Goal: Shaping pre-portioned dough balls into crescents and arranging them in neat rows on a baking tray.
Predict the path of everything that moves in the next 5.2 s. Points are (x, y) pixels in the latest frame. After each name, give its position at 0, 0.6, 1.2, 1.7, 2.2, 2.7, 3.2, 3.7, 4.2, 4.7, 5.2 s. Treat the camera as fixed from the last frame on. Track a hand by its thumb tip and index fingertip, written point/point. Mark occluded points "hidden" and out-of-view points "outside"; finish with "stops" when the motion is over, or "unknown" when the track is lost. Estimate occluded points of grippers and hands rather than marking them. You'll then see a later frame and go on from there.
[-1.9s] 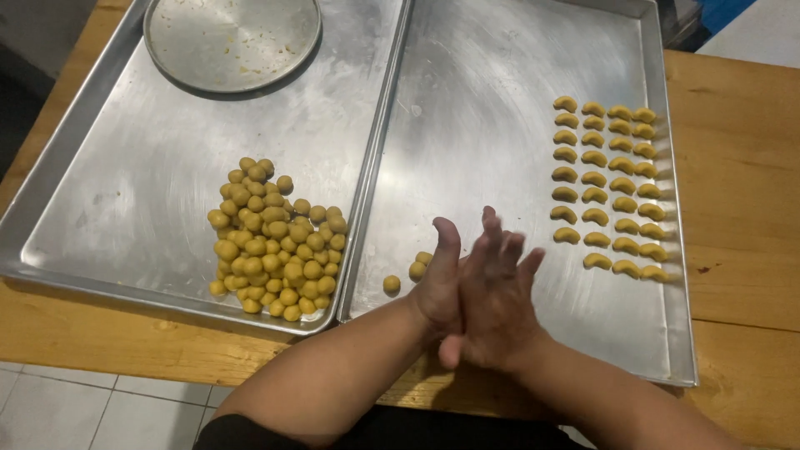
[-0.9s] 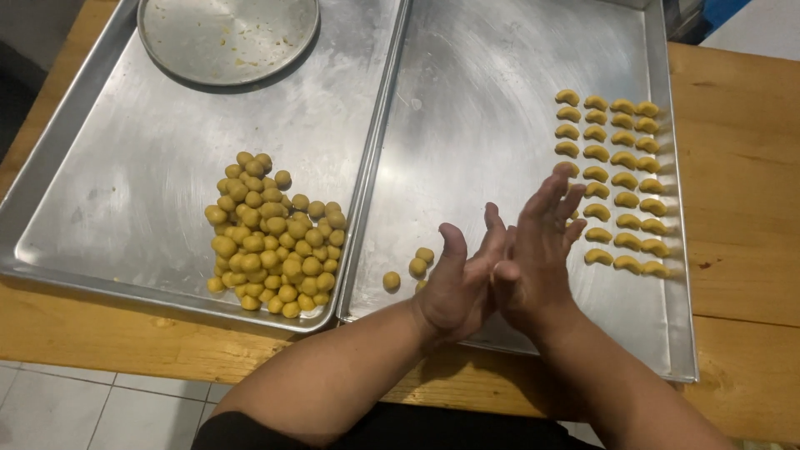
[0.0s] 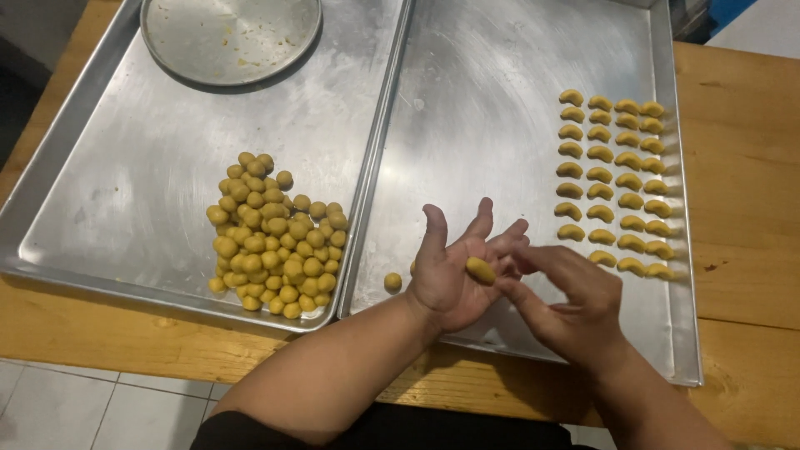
yellow dough piece: (480, 270) (504, 282) (538, 286) (579, 251) (564, 251) (573, 253) stops
yellow dough piece: hidden (439, 275) (439, 275) (439, 275) (439, 275) (439, 275) (457, 269) (476, 264) (489, 275) (493, 275) (498, 275)
left hand: (416, 208)/(486, 203) (500, 241)/(503, 200) (528, 273)/(519, 225) (552, 296)/(540, 250) (547, 293)/(537, 253) (528, 264)/(526, 227) (451, 186)/(460, 173) (453, 186)/(476, 174) (445, 196)/(523, 205) (418, 214)/(520, 197) (440, 201)/(519, 194)
right hand: (490, 287)/(507, 241) (499, 289)/(502, 272) (538, 294)/(542, 276) (581, 256)/(586, 241) (568, 259)/(573, 244) (582, 256)/(595, 234) (456, 301)/(450, 272) (471, 279)/(481, 243) (506, 258)/(496, 174) (420, 351)/(452, 212) (444, 361)/(489, 228)

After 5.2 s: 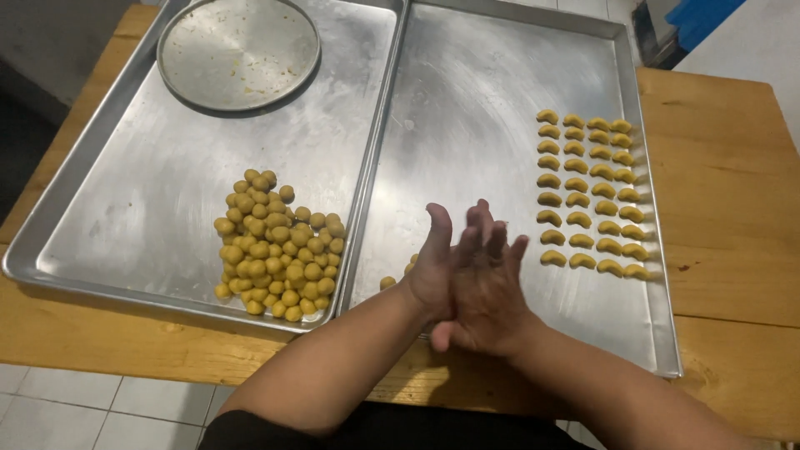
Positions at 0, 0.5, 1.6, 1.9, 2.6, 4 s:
left hand: (424, 206)/(497, 201) (433, 182)/(539, 178) (437, 195)/(546, 211) (430, 177)/(540, 186) (448, 189)/(528, 209) (442, 190)/(528, 215)
right hand: (432, 353)/(469, 229) (467, 302)/(510, 198) (459, 281)/(528, 175) (486, 267)/(534, 172) (431, 346)/(463, 230) (437, 336)/(490, 218)

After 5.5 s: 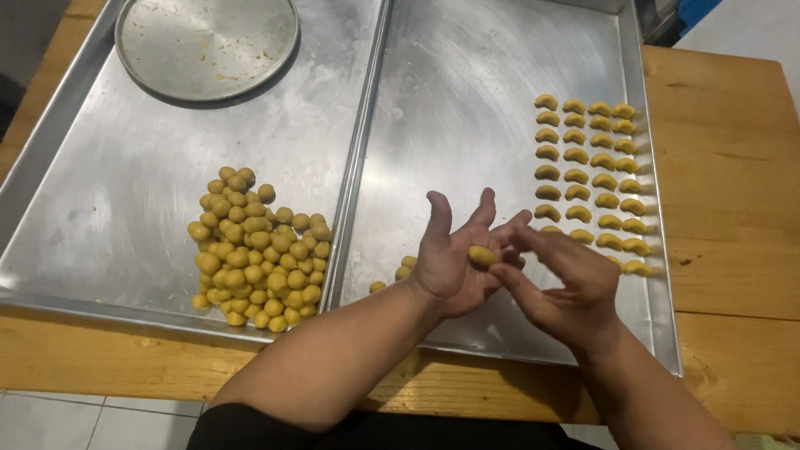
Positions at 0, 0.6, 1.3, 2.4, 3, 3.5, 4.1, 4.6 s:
yellow dough piece: (481, 255) (497, 261) (506, 269) (552, 278) stops
yellow dough piece: (409, 262) (409, 262) (409, 262) (409, 262) (409, 262) hidden hidden (474, 273)
left hand: (415, 196)/(489, 197) (475, 204)/(487, 183) (485, 214)/(491, 202) (533, 244)/(525, 232) (510, 220)/(508, 214) (447, 171)/(451, 161) (448, 174)/(452, 165) (490, 200)/(491, 197)
right hand: (487, 272)/(511, 225) (497, 269)/(495, 251) (500, 283)/(502, 255) (552, 284)/(550, 268) (558, 286)/(560, 261) (459, 303)/(449, 276) (452, 277)/(443, 263) (471, 282)/(465, 275)

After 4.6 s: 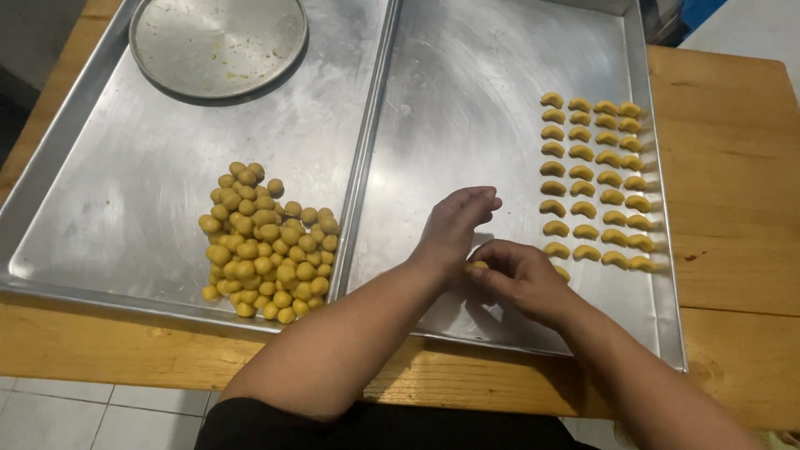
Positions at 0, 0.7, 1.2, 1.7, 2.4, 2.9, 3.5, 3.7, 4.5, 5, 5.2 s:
yellow dough piece: (478, 266) (471, 250) hidden hidden hidden hidden (493, 283) (494, 281) (495, 277) (496, 274) (493, 270)
left hand: (494, 193)/(495, 192) (469, 184)/(507, 199) (428, 171)/(508, 190) (437, 184)/(509, 180) (449, 206)/(528, 203) (450, 204)/(524, 203) (458, 208)/(547, 196) (458, 209)/(528, 198) (465, 213)/(524, 202) (448, 207)/(535, 206) (432, 198)/(525, 194)
right hand: (475, 276)/(469, 269) (465, 269)/(471, 229) (456, 305)/(477, 198) (484, 276)/(538, 179) (440, 343)/(499, 210) (445, 352)/(495, 219) (475, 315)/(534, 198) (478, 297)/(554, 189) (501, 274)/(567, 175) (508, 284)/(566, 176) (532, 283)/(555, 201)

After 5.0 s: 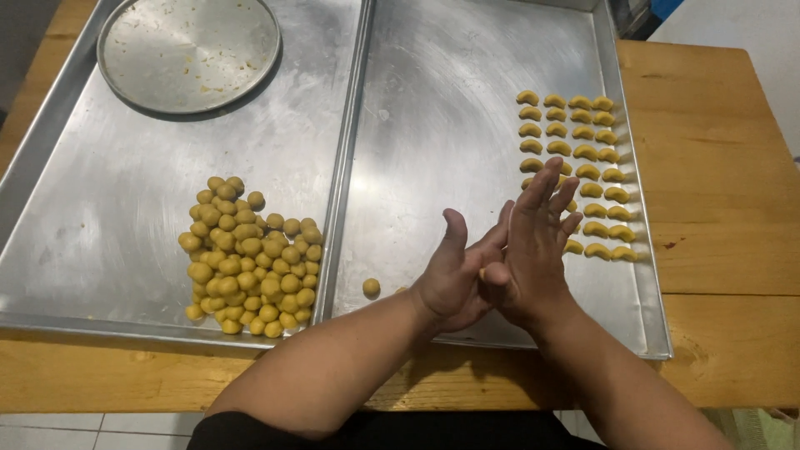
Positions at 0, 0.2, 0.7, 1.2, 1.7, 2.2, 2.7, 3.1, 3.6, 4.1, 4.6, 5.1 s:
yellow dough piece: (482, 274) (480, 269) (497, 282) (549, 271) (583, 264) (575, 267) stops
yellow dough piece: hidden hidden hidden (463, 274) (463, 274) hidden hidden hidden (472, 252) (475, 261) (478, 270) (481, 279)
left hand: (431, 209)/(519, 203) (416, 200)/(508, 191) (474, 213)/(492, 193) (528, 259)/(515, 222) (544, 271)/(512, 222) (542, 264)/(507, 220) (511, 231)/(489, 201) (474, 198)/(470, 182) (470, 207)/(495, 198) (433, 183)/(519, 191) (420, 215)/(520, 209) (420, 198)/(519, 205)
right hand: (495, 283)/(546, 172) (517, 281)/(536, 198) (492, 289)/(491, 268) (506, 293)/(500, 287) (586, 269)/(590, 250) (576, 274)/(578, 259) (570, 278)/(581, 252) (464, 296)/(463, 275) (461, 261)/(471, 245) (436, 338)/(436, 219) (443, 337)/(473, 217) (463, 305)/(508, 196)

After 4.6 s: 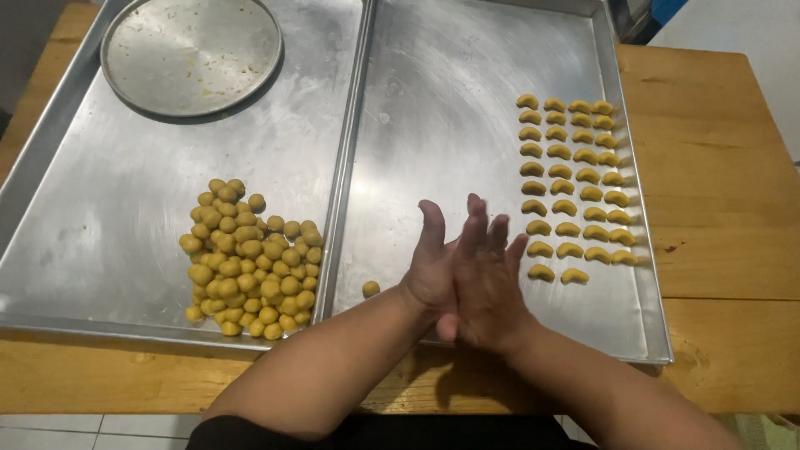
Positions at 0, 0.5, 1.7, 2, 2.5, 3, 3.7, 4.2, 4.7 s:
left hand: (416, 219)/(517, 214) (417, 203)/(516, 210) (440, 218)/(530, 221) (432, 216)/(519, 216) (442, 200)/(543, 219) (428, 205)/(513, 203) (439, 200)/(522, 210) (426, 185)/(503, 185) (435, 319)/(489, 199)
right hand: (439, 342)/(470, 222) (460, 311)/(505, 201) (460, 295)/(523, 179) (488, 284)/(537, 188) (486, 282)/(539, 187) (483, 279)/(536, 189) (462, 276)/(506, 170) (449, 303)/(473, 200) (460, 317)/(513, 197)

